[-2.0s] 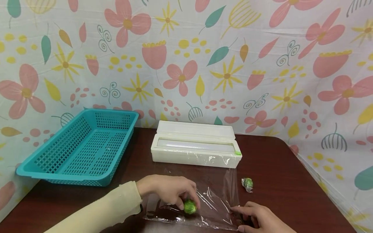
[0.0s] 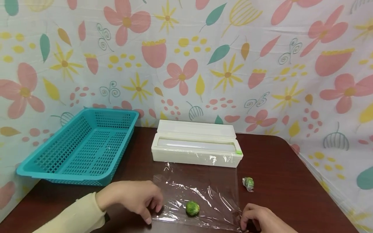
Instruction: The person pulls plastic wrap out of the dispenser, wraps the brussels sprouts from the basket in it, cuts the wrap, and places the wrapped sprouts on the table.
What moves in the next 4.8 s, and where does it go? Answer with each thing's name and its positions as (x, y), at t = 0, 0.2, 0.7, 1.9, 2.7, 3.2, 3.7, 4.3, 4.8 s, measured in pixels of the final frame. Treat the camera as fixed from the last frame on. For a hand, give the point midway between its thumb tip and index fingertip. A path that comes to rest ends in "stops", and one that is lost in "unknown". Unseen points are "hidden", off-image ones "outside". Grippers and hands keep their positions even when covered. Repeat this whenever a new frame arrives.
clear plastic wrap sheet: (195, 195) (195, 195) (196, 195) (195, 192) (196, 190) (195, 189) (196, 189) stops
left hand: (159, 218) (153, 222) (150, 222) (154, 215) (156, 207) (157, 203) (160, 198) (196, 208) (199, 206)
right hand: (248, 231) (249, 231) (249, 227) (250, 217) (250, 211) (248, 210) (247, 209) (211, 212) (203, 207)

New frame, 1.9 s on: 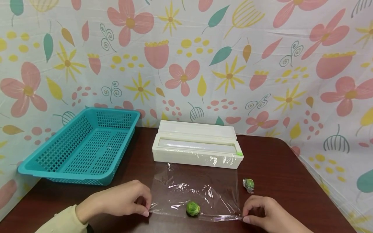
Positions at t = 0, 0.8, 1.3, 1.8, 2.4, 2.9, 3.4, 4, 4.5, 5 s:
green brussels sprout: (193, 208) (193, 208) (193, 208) (193, 208) (194, 205) (194, 206) (194, 203) (194, 200) (193, 196) (193, 194)
clear plastic wrap sheet: (196, 193) (196, 191) (196, 190) (196, 189) (196, 188) (195, 186) (195, 185) (195, 183) (195, 181) (195, 180)
left hand: (154, 215) (156, 207) (157, 204) (160, 198) (196, 209) (199, 207) (198, 203) (197, 199) (199, 195) (199, 195)
right hand: (250, 219) (250, 212) (248, 211) (247, 211) (211, 213) (203, 208) (202, 205) (200, 202) (201, 197) (200, 193)

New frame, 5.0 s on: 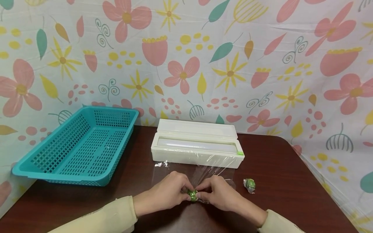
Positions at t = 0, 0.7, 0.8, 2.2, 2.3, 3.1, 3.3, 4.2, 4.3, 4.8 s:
green brussels sprout: (193, 195) (193, 192) (193, 191) (193, 184) (193, 183) (194, 179) (194, 177) (193, 174) stops
clear plastic wrap sheet: (195, 181) (195, 178) (195, 177) (195, 173) (195, 173) (195, 170) stops
left hand: (199, 196) (198, 189) (198, 188) (198, 182) (198, 181) (198, 182) (198, 180) (197, 177) (197, 177) (198, 173)
right hand: (200, 194) (199, 192) (199, 191) (199, 185) (199, 183) (200, 179) (201, 178) (200, 174) stops

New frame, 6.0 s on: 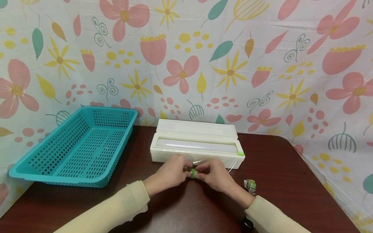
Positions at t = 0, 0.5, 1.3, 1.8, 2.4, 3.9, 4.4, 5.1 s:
green slide cutter tab: (241, 153) (241, 153) (241, 153) (241, 153) (241, 153) (238, 154) (228, 153) (212, 152)
left hand: (198, 173) (197, 173) (197, 173) (205, 160) (242, 152) (244, 154) (234, 153) (218, 151)
right hand: (201, 173) (201, 174) (201, 174) (234, 154) (244, 154) stops

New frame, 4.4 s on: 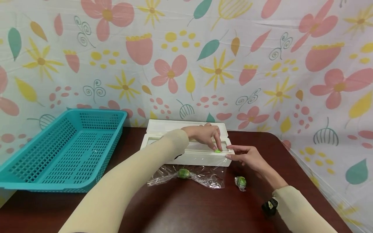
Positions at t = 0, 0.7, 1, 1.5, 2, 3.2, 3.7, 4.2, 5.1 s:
green slide cutter tab: (218, 151) (202, 151) (194, 150) (184, 150) (164, 148) (144, 148) stops
left hand: (224, 151) (209, 150) (200, 149) (190, 148) (170, 147) (151, 146) (151, 142) (154, 163) (153, 155)
right hand: (233, 151) (233, 151) (233, 151) (234, 150) (233, 151) (233, 151) (235, 151) (242, 158) (232, 159)

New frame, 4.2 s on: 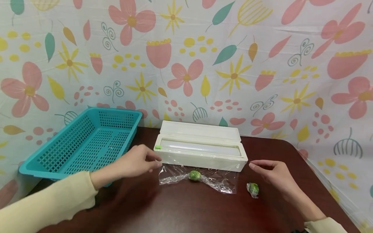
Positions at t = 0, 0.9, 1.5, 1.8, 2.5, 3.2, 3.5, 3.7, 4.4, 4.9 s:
left hand: (167, 163) (166, 155) (172, 157) (169, 158) (167, 170) (168, 172) (167, 165) (177, 162) (197, 175) (196, 180)
right hand: (256, 164) (245, 164) (244, 165) (245, 167) (245, 177) (240, 179) (240, 179) (233, 172) (208, 176) (207, 180)

